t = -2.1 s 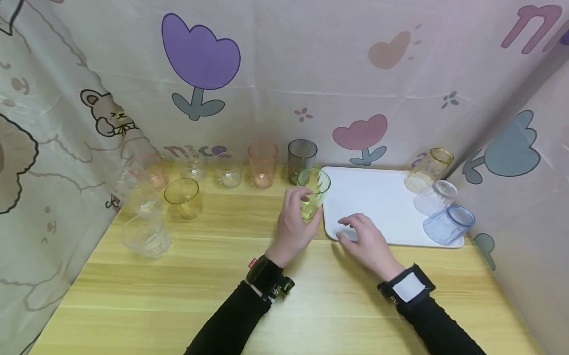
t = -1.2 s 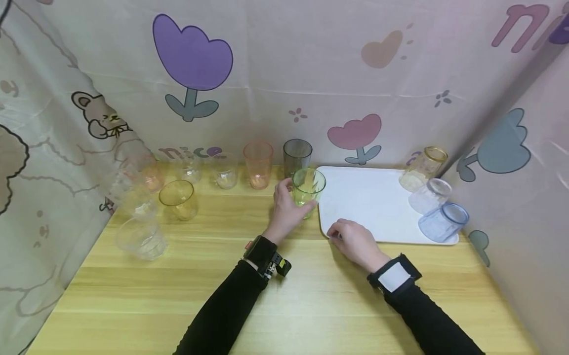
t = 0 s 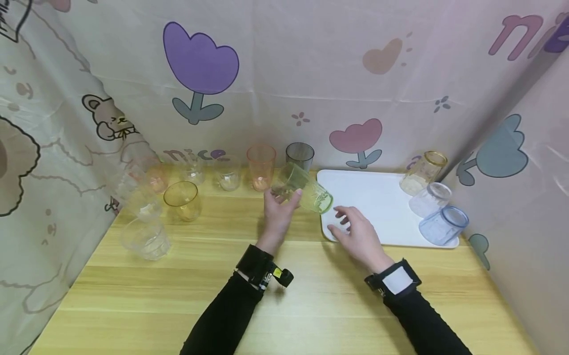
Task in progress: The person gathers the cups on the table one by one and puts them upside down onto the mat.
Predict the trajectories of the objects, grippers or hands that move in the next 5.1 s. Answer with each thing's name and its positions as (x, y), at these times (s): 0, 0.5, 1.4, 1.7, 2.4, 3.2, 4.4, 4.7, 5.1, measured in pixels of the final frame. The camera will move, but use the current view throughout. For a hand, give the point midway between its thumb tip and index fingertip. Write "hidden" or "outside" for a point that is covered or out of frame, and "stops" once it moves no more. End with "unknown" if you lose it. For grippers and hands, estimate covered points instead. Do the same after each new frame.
tall green glass: (305, 189) (314, 196) (349, 186) (365, 179) (382, 170) (390, 170) (396, 169) stops
left hand: (296, 190) (307, 196) (338, 219) (343, 235) (335, 241) (335, 240) (337, 244) (323, 235) (283, 218)
right hand: (337, 220) (340, 204) (374, 181) (387, 168) (394, 148) (402, 151) (391, 141) (371, 160) (340, 210)

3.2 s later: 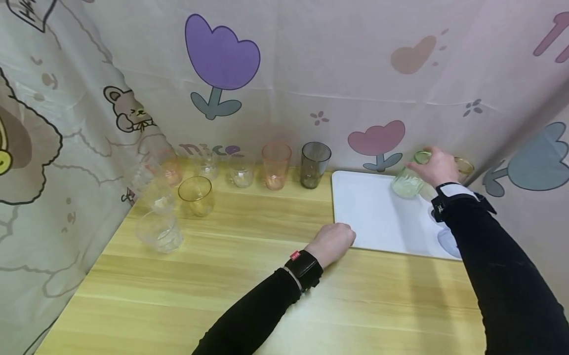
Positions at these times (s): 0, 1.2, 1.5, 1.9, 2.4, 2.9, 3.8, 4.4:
left hand: (349, 245) (351, 250) (337, 239) (297, 220) (237, 215) (167, 221) (156, 234) (158, 231)
right hand: (425, 156) (415, 145) (393, 165) (356, 214) (349, 241) stops

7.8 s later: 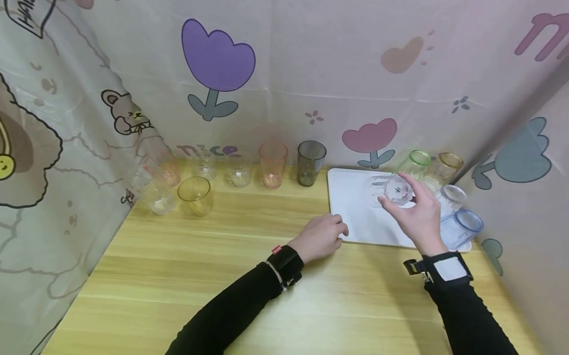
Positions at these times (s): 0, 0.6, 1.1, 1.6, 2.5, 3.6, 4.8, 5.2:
short wide clear glass: (391, 189) (409, 190) (410, 198) (411, 199) hidden (415, 201) stops
left hand: (349, 241) (347, 240) (347, 240) (347, 241) (345, 238) (271, 215) (191, 202) (197, 197)
right hand: (399, 186) (416, 181) (421, 187) (424, 187) (399, 181) (340, 234) stops

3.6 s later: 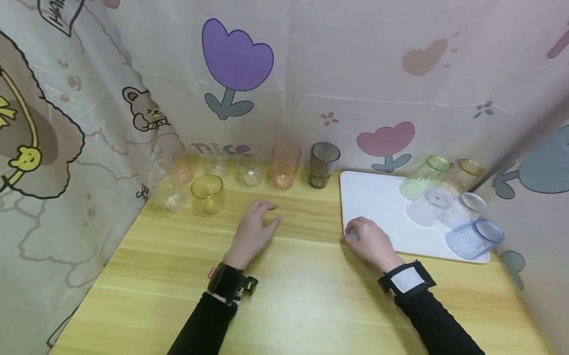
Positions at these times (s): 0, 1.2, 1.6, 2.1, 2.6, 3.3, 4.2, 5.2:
short amber glass: (208, 193) (208, 193) (208, 193) (209, 192) (224, 197) (268, 210) (311, 225) (343, 221)
left hand: (283, 215) (205, 200) (210, 195) (214, 196) (223, 197) (262, 205) (305, 221) (326, 231)
right hand: (351, 237) (352, 239) (352, 240) (352, 241) (353, 242) (352, 241) (321, 234) (347, 223)

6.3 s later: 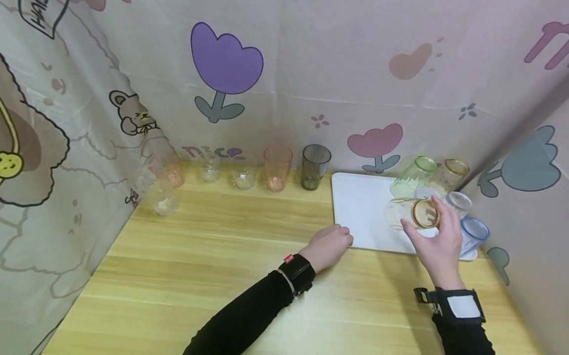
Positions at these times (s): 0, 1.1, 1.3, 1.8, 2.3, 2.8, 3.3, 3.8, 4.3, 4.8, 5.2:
short amber glass: (413, 214) (423, 232) (423, 232) stops
left hand: (351, 248) (350, 247) (350, 248) (350, 247) (331, 233) (287, 216) (231, 208) (162, 202) (143, 189) (148, 185) (160, 187)
right hand: (428, 211) (438, 223) (440, 224) (442, 222) (392, 224) (355, 238) (346, 243) (346, 244) unknown

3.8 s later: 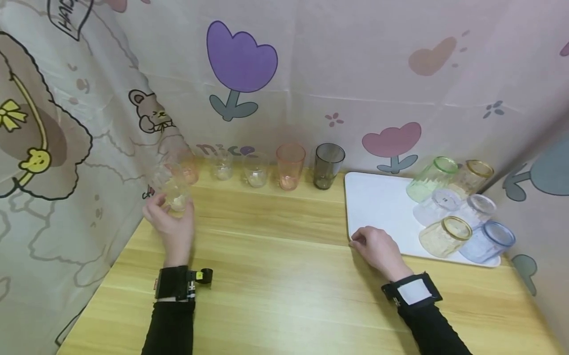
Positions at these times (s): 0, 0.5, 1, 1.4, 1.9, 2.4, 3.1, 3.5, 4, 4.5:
tall clear glass: (171, 187) (170, 187) (171, 186) (181, 187) (199, 192) (215, 182) (278, 198) (312, 214) (327, 223) (352, 203)
left hand: (177, 199) (159, 185) (164, 182) (176, 184) (187, 186) (206, 187) (269, 198) (301, 208) (317, 214) (336, 217)

